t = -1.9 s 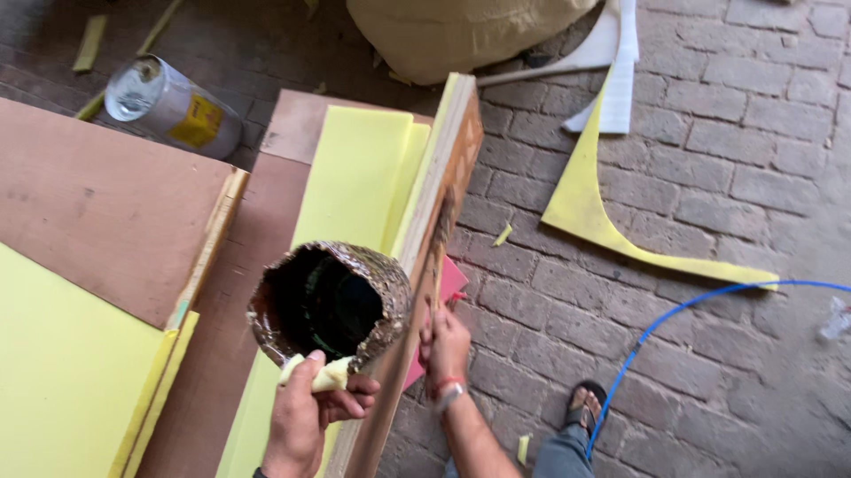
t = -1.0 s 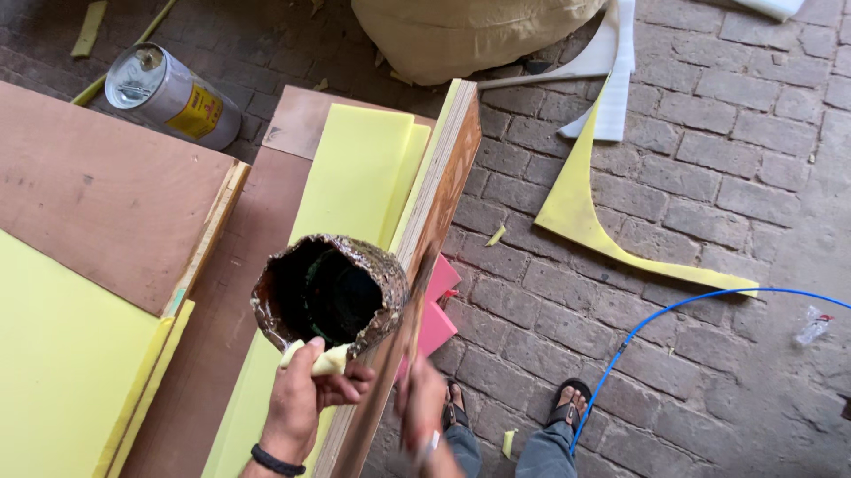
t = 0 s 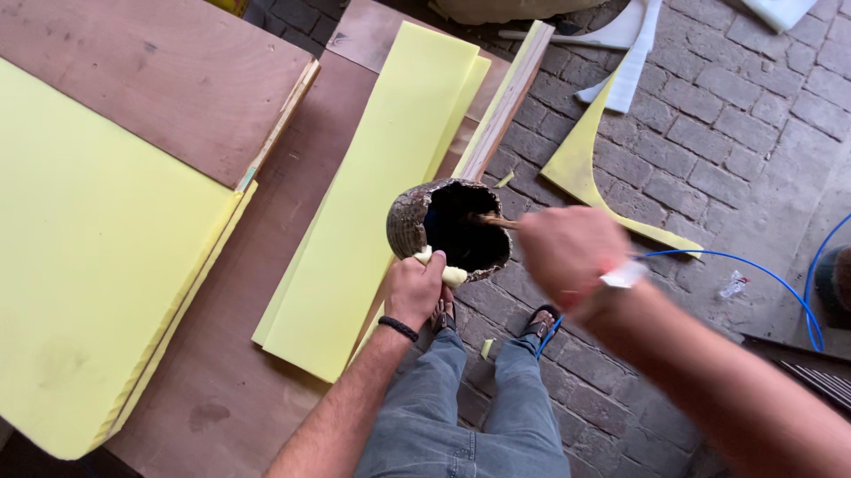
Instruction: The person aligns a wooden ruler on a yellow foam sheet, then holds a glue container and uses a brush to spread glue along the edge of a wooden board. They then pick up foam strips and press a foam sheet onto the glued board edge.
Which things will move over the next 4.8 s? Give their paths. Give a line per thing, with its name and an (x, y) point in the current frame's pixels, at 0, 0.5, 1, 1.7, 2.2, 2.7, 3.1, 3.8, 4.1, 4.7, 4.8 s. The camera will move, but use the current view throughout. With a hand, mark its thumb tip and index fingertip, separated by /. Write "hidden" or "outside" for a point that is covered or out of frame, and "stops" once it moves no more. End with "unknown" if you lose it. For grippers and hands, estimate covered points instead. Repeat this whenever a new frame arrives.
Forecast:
glue-crusted can with foam grip: (449, 230) (438, 247) (420, 280) (359, 311) (357, 319) (351, 320) (350, 320) (354, 316) (354, 316) (346, 312) (345, 313)
wooden-handled glue brush: (512, 224) (562, 264) (536, 295) (466, 224) (465, 222) (466, 222) (452, 252) (452, 225) (432, 268) (470, 205) (477, 180)
left hand: (443, 251)/(452, 280) (428, 269)/(428, 285) (411, 298)/(427, 320) (338, 336)/(364, 347) (338, 345)/(365, 355) (327, 349)/(351, 357) (326, 347)/(348, 352) (332, 341)/(360, 350) (335, 338)/(363, 349) (324, 336)/(348, 350) (322, 338)/(346, 349)
right hand: (542, 243)/(542, 249) (585, 278)/(580, 276) (588, 332)/(581, 318) (451, 273)/(451, 269) (445, 275)/(447, 272) (444, 253)/(452, 249) (433, 279)/(441, 274) (426, 274)/(435, 269) (414, 307)/(422, 302) (467, 238)/(452, 232) (473, 224)/(458, 217)

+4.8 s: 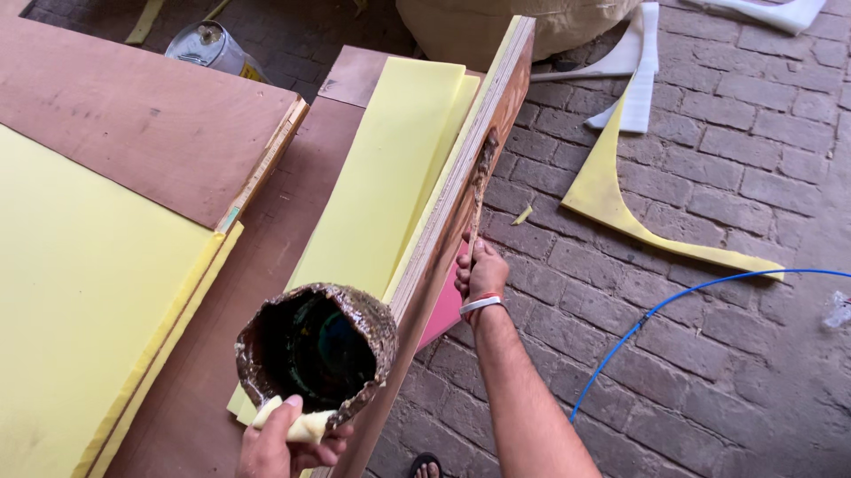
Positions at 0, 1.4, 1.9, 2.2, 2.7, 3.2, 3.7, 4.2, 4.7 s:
glue-crusted can with foam grip: (316, 356) (282, 350) (291, 361) stops
wooden-handled glue brush: (479, 199) (414, 372) (413, 384) (412, 365) (437, 323) (437, 309) (435, 315) (347, 348) (316, 335)
left hand: (293, 394)/(327, 411) (270, 372)/(293, 384) (276, 394)/(317, 413) (311, 476)/(315, 463) outside/(309, 472) outside/(305, 472) (314, 477)/(306, 467) (330, 466)/(327, 459) outside
right hand: (480, 249)/(463, 245) (418, 420)/(401, 416) (415, 431)/(400, 417) (412, 414)/(399, 402) (411, 379)/(427, 364) (413, 356)/(427, 343) (416, 361)/(428, 349) (393, 370)/(400, 363) (326, 335)/(341, 343)

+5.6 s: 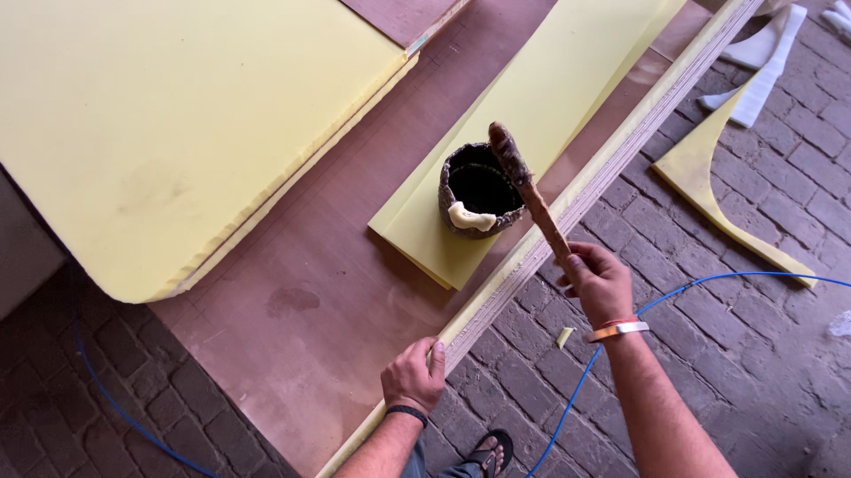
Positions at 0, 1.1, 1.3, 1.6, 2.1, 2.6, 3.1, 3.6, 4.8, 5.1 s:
wooden-handled glue brush: (536, 206) (556, 284) (557, 263) (526, 298) (542, 275) (543, 275) (503, 310) (494, 327) (492, 337) (504, 310)
left hand: (439, 342)/(435, 339) (421, 349)/(418, 343) (418, 351)/(414, 343) (417, 351)/(414, 344) (417, 354)/(413, 348) (416, 352)/(413, 346) (419, 350)/(415, 344) (429, 342)/(424, 336) (428, 342)/(423, 341) (422, 344)/(419, 341)
right hand: (570, 257)/(565, 246) (545, 329)/(543, 318) (540, 308)/(542, 303) (507, 334)/(513, 329) (520, 297)/(529, 295) (519, 296)/(530, 293) (477, 344)/(483, 343) (470, 359)/(476, 355) (482, 358)/(480, 349) (501, 332)/(483, 340)

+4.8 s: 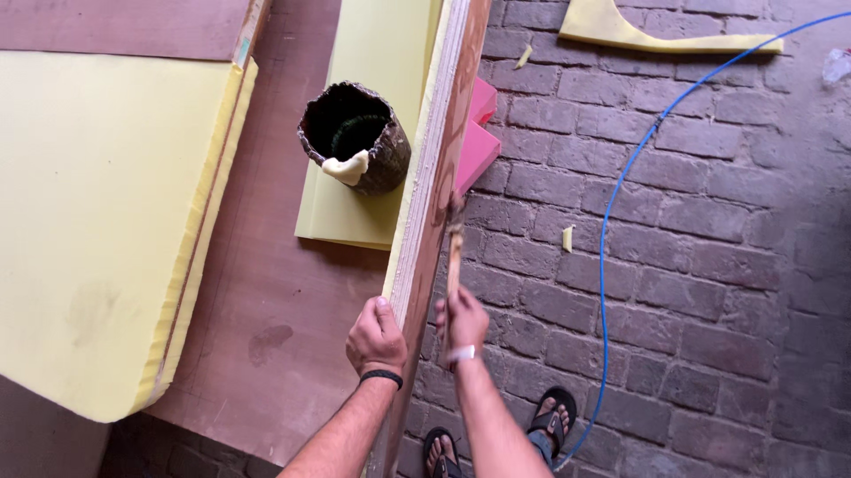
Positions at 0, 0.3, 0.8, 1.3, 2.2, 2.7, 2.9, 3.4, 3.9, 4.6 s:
wooden-handled glue brush: (453, 263) (449, 231) (458, 215) (432, 293) (452, 310) (380, 100) (390, 109) (408, 51) (441, 72) (443, 163)
left hand: (381, 298)/(385, 302) (377, 303)/(381, 304) (375, 307)/(375, 304) (374, 304)/(375, 302) (388, 293)/(394, 295) (406, 286)/(409, 289) (408, 286)/(410, 288) (406, 287)/(409, 288) stops
right hand: (454, 287)/(450, 281) (459, 253)/(443, 270) (462, 233)/(448, 248) (444, 309)/(430, 332) (464, 346)/(447, 362) (367, 109)/(381, 104) (369, 123)/(393, 110) (421, 45)/(425, 49) (463, 62)/(460, 65) (473, 217)/(472, 214)

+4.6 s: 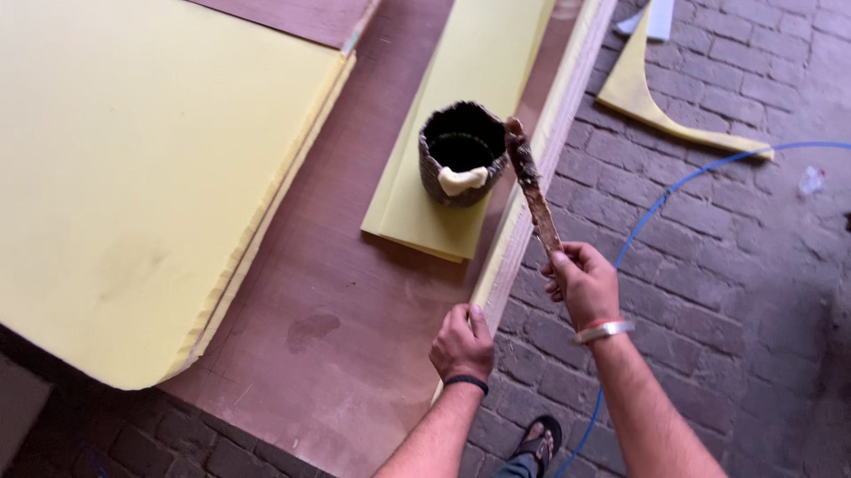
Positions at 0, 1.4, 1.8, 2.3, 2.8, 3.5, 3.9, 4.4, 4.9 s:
wooden-handled glue brush: (537, 202) (464, 359) (457, 397) (475, 352) (472, 359) (471, 368) (450, 408) (442, 458) outside
left hand: (475, 305)/(470, 309) (432, 352)/(424, 341) (436, 350)/(429, 338) (436, 353)/(428, 339) (432, 359)/(423, 343) (430, 358)/(423, 343) (434, 350)/(429, 337) (420, 391)/(425, 367) (404, 450)/(416, 420)
right hand: (558, 255)/(553, 252) (450, 408)/(458, 399) (443, 439)/(451, 430) (463, 378)/(470, 372) (461, 380)/(466, 376) (467, 410)/(469, 400) (439, 465)/(451, 453) outside outside

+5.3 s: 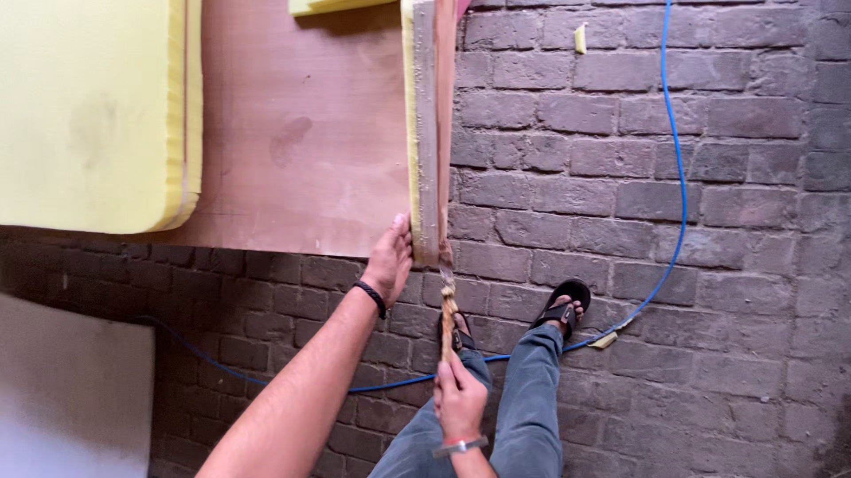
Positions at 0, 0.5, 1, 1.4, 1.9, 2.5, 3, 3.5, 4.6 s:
glue-crusted can with foam grip: outside outside outside outside outside outside outside outside (327, 1)
wooden-handled glue brush: (447, 316) (447, 285) (453, 244) (459, 241) (486, 240) outside outside outside (460, 13)
left hand: (398, 217)/(418, 210) (397, 216)/(418, 211) (403, 203)/(418, 202) (396, 110)/(412, 112) (409, 125)/(405, 114) (444, 132)/(433, 123) (369, 97)/(384, 110) outside (302, 23)/(333, 58)
right hand: (442, 344)/(440, 331) (440, 349)/(432, 356) (448, 295)/(457, 293) (464, 298)/(467, 278) (497, 292)/(501, 266) outside outside outside (487, 94)/(488, 87)

